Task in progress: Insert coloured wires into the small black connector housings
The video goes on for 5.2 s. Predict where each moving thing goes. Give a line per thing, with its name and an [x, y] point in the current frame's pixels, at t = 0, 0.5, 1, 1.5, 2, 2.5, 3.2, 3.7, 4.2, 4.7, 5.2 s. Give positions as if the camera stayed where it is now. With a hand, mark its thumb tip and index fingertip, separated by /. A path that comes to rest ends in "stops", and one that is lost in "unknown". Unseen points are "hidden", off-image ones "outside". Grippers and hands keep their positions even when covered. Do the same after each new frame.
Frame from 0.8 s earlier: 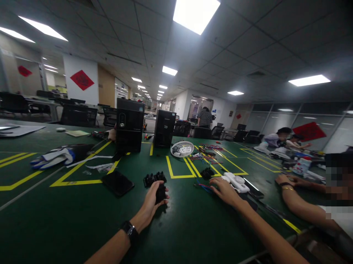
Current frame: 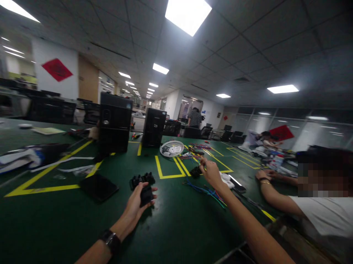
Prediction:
black connector housing: [146, 195] [140, 189] [140, 189] [144, 190] [139, 189] [119, 172] [155, 184] [161, 175] stops
black connector housing: [195, 173] [195, 173] [195, 173] [195, 173] [195, 173] [195, 173] [195, 173] [195, 173] [194, 169] [148, 191] [154, 194]
thick red wire: [202, 163] [197, 185] [182, 191] [181, 193] [186, 189] [159, 203] [97, 217] stops
left hand: [146, 183]/[150, 183] [135, 180]/[139, 179] [134, 179]/[140, 178] [141, 180]/[144, 179] [134, 178]/[130, 173] [96, 163]/[106, 157] [147, 173]/[148, 173] [136, 195]/[145, 187] unknown
right hand: [204, 165]/[201, 163] [160, 181]/[157, 174] [152, 193]/[149, 186] [151, 198]/[146, 198] [147, 196]/[148, 192] [123, 200]/[119, 198] [157, 193]/[156, 175] [164, 176]/[164, 167] [190, 169]/[190, 168] [176, 178]/[174, 172] [190, 188]/[187, 184]

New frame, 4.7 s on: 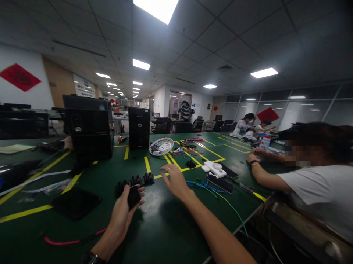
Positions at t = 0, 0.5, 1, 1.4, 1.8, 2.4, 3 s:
short blue wire: hidden hidden [166, 173] [148, 203] [146, 197] [144, 200] [148, 195]
left hand: [131, 186]/[139, 184] [139, 188]/[142, 183] [130, 183]/[137, 180] [131, 183]/[137, 178] [131, 183]/[138, 177] [137, 184]/[141, 178] [135, 184]/[140, 178]
right hand: [161, 177]/[159, 171] [180, 183]/[177, 180] [167, 174]/[163, 175] [144, 196]/[147, 207] [143, 197]/[148, 207] [144, 197]/[149, 211] [146, 195]/[153, 206]

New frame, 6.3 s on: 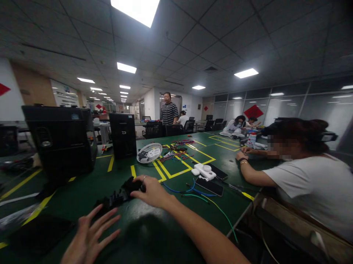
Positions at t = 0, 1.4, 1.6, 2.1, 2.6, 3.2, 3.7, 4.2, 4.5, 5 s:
black connector housing: [124, 195] [124, 195] [124, 195] [124, 195] [124, 195] [124, 195] [124, 195] [124, 195] [124, 195] [132, 193]
black connector housing: [136, 188] [139, 188] [139, 188] [139, 188] [139, 188] [139, 188] [139, 188] [139, 188] [139, 188] [144, 188]
black connector housing: hidden [114, 212] [115, 212] [117, 211] [90, 214] outside [140, 196] [150, 183] [148, 184] [154, 184]
long blue wire: [175, 191] [157, 194] [158, 194] [161, 193] [127, 207] outside outside stops
green and yellow wire: [228, 221] [228, 221] [228, 221] [228, 221] [228, 221] [228, 221] [228, 221] [228, 221] [228, 221] [213, 209]
left hand: [88, 216]/[102, 208] [111, 203]/[122, 196] [113, 203]/[125, 194] [121, 205]/[129, 194] [78, 205]/[102, 199] outside/[46, 197] [127, 201]/[134, 198] [139, 212]/[143, 206] [140, 215]/[146, 208] [101, 207]/[107, 194]
right hand: [130, 196]/[131, 182] [129, 205]/[135, 207] [129, 206]/[135, 208] [130, 211]/[137, 211] [127, 218]/[133, 229] [71, 240]/[49, 228] [143, 204]/[140, 184] [154, 191]/[149, 174] [182, 187]/[178, 179] [206, 202]/[202, 198]

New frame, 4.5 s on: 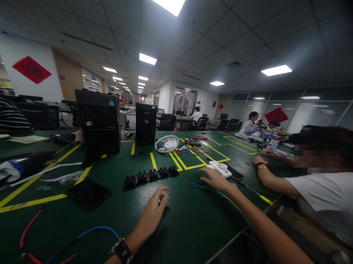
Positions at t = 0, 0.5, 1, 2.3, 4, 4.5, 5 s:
black connector housing: [154, 175] [155, 176] [184, 168] stops
black connector housing: [130, 182] [134, 181] [166, 174] [145, 181] [147, 185] [143, 183] [128, 178]
black connector housing: [143, 178] [145, 178] [176, 171] stops
black connector housing: [164, 173] [165, 174] [191, 167] stops
black connector housing: [173, 171] [174, 172] [199, 165] stops
green and yellow wire: [243, 216] [247, 205] [258, 203] [177, 200] [195, 206] [189, 207] [139, 188]
left hand: [167, 195]/[170, 191] [131, 183]/[135, 173] [167, 176]/[163, 167] [147, 181]/[142, 172] [157, 182]/[149, 172] [137, 178]/[138, 172] [120, 171]/[127, 168]
right hand: [200, 180]/[197, 172] [224, 198]/[219, 193] [225, 195]/[220, 193] [158, 181]/[153, 185] [153, 196]/[151, 206] [155, 187]/[152, 199] [145, 183]/[142, 197]

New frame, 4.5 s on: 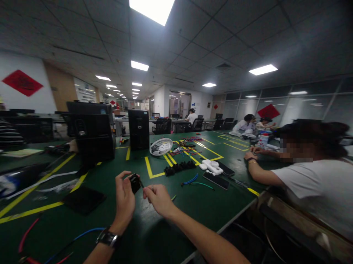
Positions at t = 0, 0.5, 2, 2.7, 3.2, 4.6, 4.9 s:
black connector housing: [135, 183] [122, 179] [137, 181] [131, 182] stops
black connector housing: [169, 171] [169, 171] [169, 171] [166, 173] [151, 186] [146, 185] [148, 185]
green and yellow wire: [173, 199] [130, 183] [130, 217] [91, 237] stops
green and yellow wire: [202, 184] [202, 184] [202, 184] [202, 184] [202, 184] [148, 182] [149, 184]
left hand: [129, 179]/[131, 174] [112, 174]/[119, 170] [130, 213]/[136, 206] [148, 184]/[149, 182] [146, 182]/[152, 182] [143, 181]/[146, 176] [145, 183]/[149, 176]
right hand: [147, 187]/[145, 198] [136, 183]/[135, 196] [136, 186]/[136, 174] [162, 177]/[159, 174] [148, 189]/[147, 175] [153, 182]/[153, 184] [154, 183]/[155, 184]

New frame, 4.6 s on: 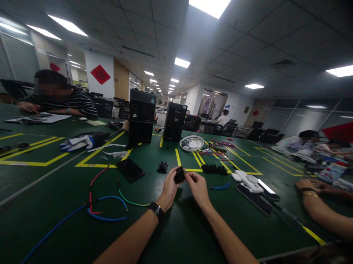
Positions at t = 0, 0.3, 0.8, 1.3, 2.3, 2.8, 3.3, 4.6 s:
black connector housing: [206, 169] [206, 169] [206, 169] [206, 169] [206, 169] [206, 169] [209, 168] [182, 182]
black connector housing: [179, 175] [180, 176] [181, 174] [178, 177] [156, 161] [181, 170] [172, 169] [172, 169]
green and yellow wire: [186, 174] [187, 176] [189, 176] [188, 179] [145, 192] stops
left hand: [176, 171]/[179, 167] [178, 173]/[181, 168] [181, 174]/[183, 168] [175, 167]/[181, 166] [152, 152]/[153, 146] [172, 182]/[171, 170] [148, 206]/[151, 190] [182, 171]/[185, 171]
right hand: [186, 174]/[184, 177] [186, 176]/[186, 177] [186, 174]/[191, 181] [185, 177]/[186, 183] [174, 180]/[171, 162] [179, 175]/[180, 165] [196, 166]/[197, 162] [220, 180]/[218, 179]

